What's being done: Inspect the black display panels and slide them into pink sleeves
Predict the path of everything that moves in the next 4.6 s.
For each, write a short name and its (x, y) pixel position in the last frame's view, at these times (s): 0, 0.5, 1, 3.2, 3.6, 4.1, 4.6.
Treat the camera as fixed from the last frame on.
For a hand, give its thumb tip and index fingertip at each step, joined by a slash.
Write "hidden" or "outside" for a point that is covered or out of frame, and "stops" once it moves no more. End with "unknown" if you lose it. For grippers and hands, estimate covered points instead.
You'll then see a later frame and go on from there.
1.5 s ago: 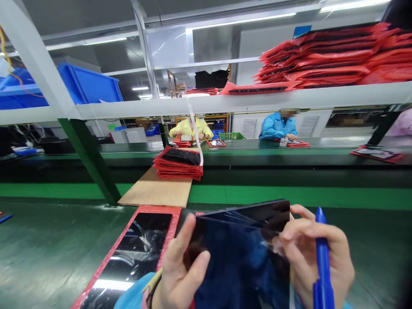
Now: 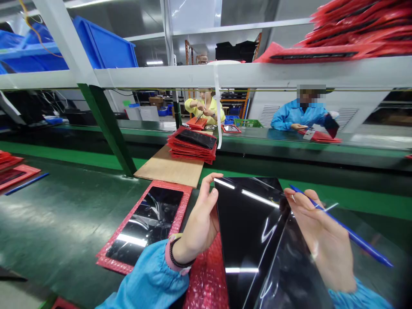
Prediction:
black display panel with clear film: (264, 253) (264, 254) (262, 255) (272, 243) (269, 249) (250, 260) (238, 267)
blue pen: (341, 227) (341, 226) (352, 235) hidden (340, 226) (316, 225) (284, 215)
left hand: (218, 187)/(219, 176) (217, 185)/(219, 171) (216, 182)/(221, 171) (245, 247)/(239, 176) (233, 233)/(230, 174) unknown

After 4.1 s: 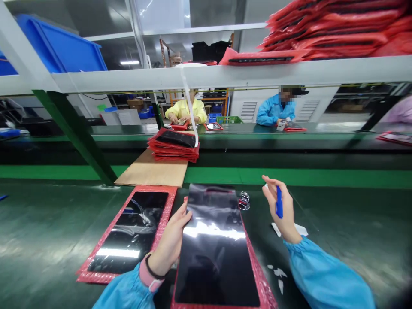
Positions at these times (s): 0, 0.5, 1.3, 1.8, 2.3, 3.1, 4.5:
black display panel with clear film: (228, 236) (222, 250) (207, 245) (138, 237) (125, 232) stops
black display panel with clear film: hidden hidden hidden (217, 246) (217, 246) (217, 246) (220, 205)
pink bubble-wrap sleeve: (254, 270) (254, 270) (207, 245) (141, 240) (125, 235) stops
blue pen: (279, 202) (259, 198) (247, 249) (251, 249) (267, 251) (255, 256) (309, 238)
right hand: (260, 187)/(265, 183) (245, 191)/(244, 192) (235, 237)/(230, 234) (237, 236)/(233, 234) (251, 228)/(233, 227) (228, 252)/(242, 263) (262, 212)/(247, 203)

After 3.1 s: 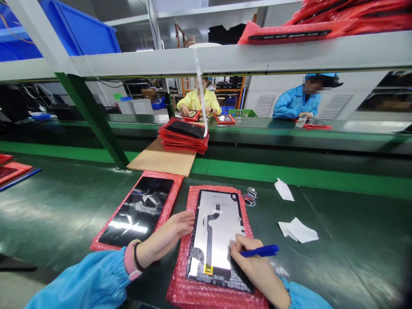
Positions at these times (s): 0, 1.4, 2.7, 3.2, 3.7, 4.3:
black display panel with clear film: (219, 236) (225, 196) (235, 184) (253, 178) (224, 175) (206, 165)
blue pen: (257, 251) (323, 241) (304, 210) (303, 219) (303, 229) (277, 241)
left hand: (194, 229)/(197, 214) (209, 172)/(206, 160) (231, 208)/(244, 201) (202, 172)/(204, 177) (169, 158)/(171, 155) (154, 154)/(156, 151)
right hand: (230, 243)/(244, 256) (270, 208)/(254, 197) (287, 192)/(258, 173) unknown

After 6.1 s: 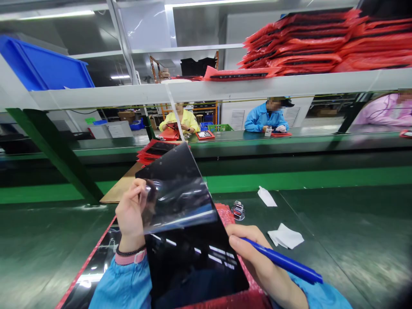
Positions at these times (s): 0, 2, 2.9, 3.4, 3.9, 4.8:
black display panel with clear film: (185, 230) (225, 226) (215, 241) (214, 247) (215, 244) (217, 238)
blue pen: hidden (290, 223) (279, 206) (287, 207) (278, 206) (298, 219)
left hand: (142, 188)/(141, 192) (199, 258)/(168, 210) (179, 223)/(184, 186) (180, 198)/(181, 179) (177, 195)/(182, 178) (196, 245)/(180, 195)

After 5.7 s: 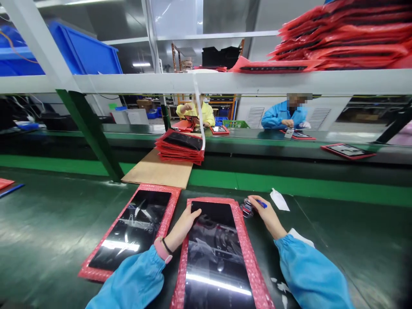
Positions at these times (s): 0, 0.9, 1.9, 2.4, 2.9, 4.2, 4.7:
black display panel with clear film: (216, 253) (206, 251) (133, 229) (139, 222) stops
black display panel with clear film: hidden hidden (217, 253) (217, 253) (217, 253) (222, 213) (213, 195)
pink bubble-wrap sleeve: (218, 255) hidden (133, 236) (140, 224) stops
blue pen: (260, 203) (250, 263) (266, 266) (266, 266) (259, 269) (311, 251) (298, 225)
right hand: (249, 196)/(248, 199) (233, 252)/(229, 237) (253, 242)/(235, 235) (232, 256)/(244, 271) (231, 260)/(244, 273) (262, 216)/(248, 209) (250, 195)/(242, 199)

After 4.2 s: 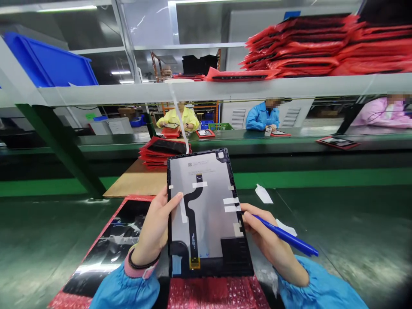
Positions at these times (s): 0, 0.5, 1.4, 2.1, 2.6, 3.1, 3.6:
black display panel with clear film: (207, 215) (197, 198) (226, 192) (231, 193) (197, 185) (182, 202) (187, 211)
blue pen: (285, 235) (272, 214) (280, 213) (290, 223) (235, 248) (269, 243) (268, 235)
left hand: (186, 191)/(182, 179) (177, 180)/(174, 169) (206, 236)/(213, 220) (177, 182)/(177, 184) (149, 176)/(153, 172) unknown
right hand: (242, 211)/(231, 206) (230, 193)/(224, 197) (263, 204)/(237, 189) (274, 212)/(250, 202) (209, 249)/(206, 198) (226, 218)/(212, 215) (227, 215)/(218, 218)

